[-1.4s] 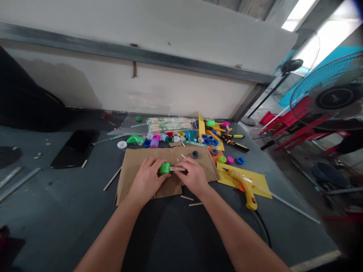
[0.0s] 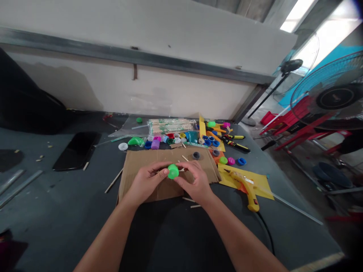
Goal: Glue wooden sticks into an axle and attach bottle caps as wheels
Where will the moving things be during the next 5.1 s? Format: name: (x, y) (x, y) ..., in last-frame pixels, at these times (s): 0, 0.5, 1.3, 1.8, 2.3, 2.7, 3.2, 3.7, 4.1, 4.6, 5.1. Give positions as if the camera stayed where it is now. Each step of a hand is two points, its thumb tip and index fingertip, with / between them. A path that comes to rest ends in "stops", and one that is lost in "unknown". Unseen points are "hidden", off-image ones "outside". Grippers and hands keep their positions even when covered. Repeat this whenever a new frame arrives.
green bottle cap: (173, 172) (173, 171) (167, 169) (166, 168) (166, 168) (168, 170) (171, 170) (177, 171) (179, 172) (179, 170) (173, 167)
yellow hot glue gun: (246, 183) (246, 183) (246, 183) (246, 183) (246, 183) (246, 183) (246, 183) (248, 181) (247, 181) (234, 172) (207, 173)
left hand: (170, 169)/(173, 164) (174, 173)/(176, 164) (166, 174)/(170, 164) (164, 174)/(169, 163) (167, 173)/(166, 161) (170, 177)/(169, 165) (173, 176)/(172, 165) (185, 176)/(179, 165) (185, 176)/(179, 166) (182, 177)/(179, 164) (175, 172)/(171, 161)
right hand: (175, 177)/(175, 166) (175, 177)/(175, 166) (180, 170)/(181, 170) (178, 173)/(175, 170) (175, 174)/(173, 170) (181, 169)/(180, 166) (182, 167)/(182, 160) (254, 186)/(256, 189) (250, 194)/(251, 196) (237, 192)/(225, 177) (201, 184)/(197, 180)

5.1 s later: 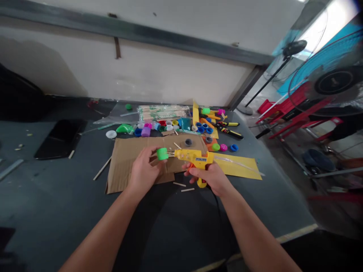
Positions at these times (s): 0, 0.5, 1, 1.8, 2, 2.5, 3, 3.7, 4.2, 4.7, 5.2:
yellow hot glue gun: (196, 159) (194, 161) (193, 162) (195, 161) (194, 161) (196, 160) (199, 156) (193, 158) (187, 160) stops
left hand: (164, 159)/(161, 149) (161, 160)/(162, 151) (163, 160)/(163, 151) (164, 160)/(163, 150) (164, 160)/(163, 151) (164, 159)/(161, 149) (163, 154)/(159, 145) (161, 161)/(159, 151) (158, 162)/(156, 153) stops
right hand: (189, 170)/(186, 167) (186, 170)/(185, 168) (186, 170)/(185, 169) (187, 168)/(187, 169) (186, 169)/(185, 170) (187, 167)/(187, 169) (194, 162)/(190, 164) (190, 164)/(186, 169) (184, 163)/(181, 170) stops

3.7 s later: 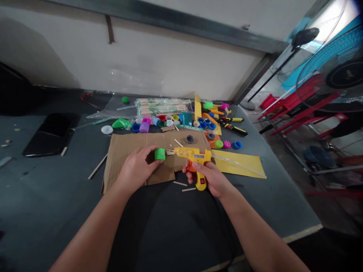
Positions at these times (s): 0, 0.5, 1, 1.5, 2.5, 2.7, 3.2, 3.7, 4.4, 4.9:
yellow hot glue gun: (196, 156) (189, 158) (187, 157) stops
right hand: (192, 163)/(187, 168) (185, 161)/(182, 169) (182, 160)/(181, 170) stops

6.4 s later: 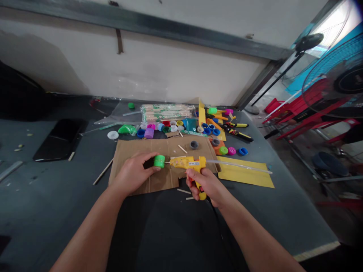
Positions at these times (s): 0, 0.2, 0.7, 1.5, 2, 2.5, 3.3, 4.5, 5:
yellow hot glue gun: (192, 163) (191, 162) (191, 163) (191, 163) (192, 164) (190, 164) (192, 164) (232, 165) (260, 169)
right hand: (186, 168)/(190, 185) (185, 167)/(189, 183) (185, 168)/(189, 184) (185, 167)/(188, 182) (186, 169)/(189, 186) (183, 169)/(187, 186) (185, 168)/(188, 183) (232, 179)/(225, 172) (260, 183)/(251, 177)

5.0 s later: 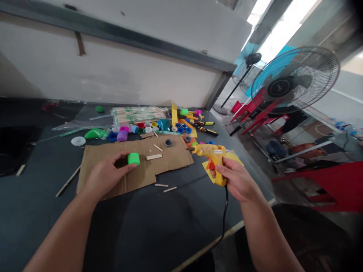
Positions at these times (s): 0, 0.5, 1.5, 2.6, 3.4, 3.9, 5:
yellow hot glue gun: (214, 154) (229, 159) (224, 158) (217, 166) stops
yellow paper sheet: (224, 166) (237, 166) (215, 164) stops
right hand: (215, 165)/(211, 163) (226, 164)/(225, 163) (225, 166)/(223, 168) (158, 158)/(157, 158) (153, 157)/(149, 155) (150, 159)/(147, 157) (148, 158)/(149, 158)

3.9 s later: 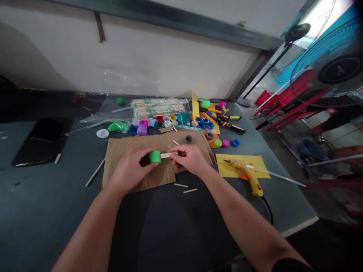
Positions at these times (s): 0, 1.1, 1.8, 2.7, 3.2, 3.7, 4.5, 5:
left hand: (156, 162)/(155, 151) (157, 162)/(157, 152) (157, 162)/(158, 152) (157, 162)/(158, 152) (157, 162)/(159, 152) (157, 162)/(160, 154) (157, 162)/(162, 153) (156, 162)/(158, 153)

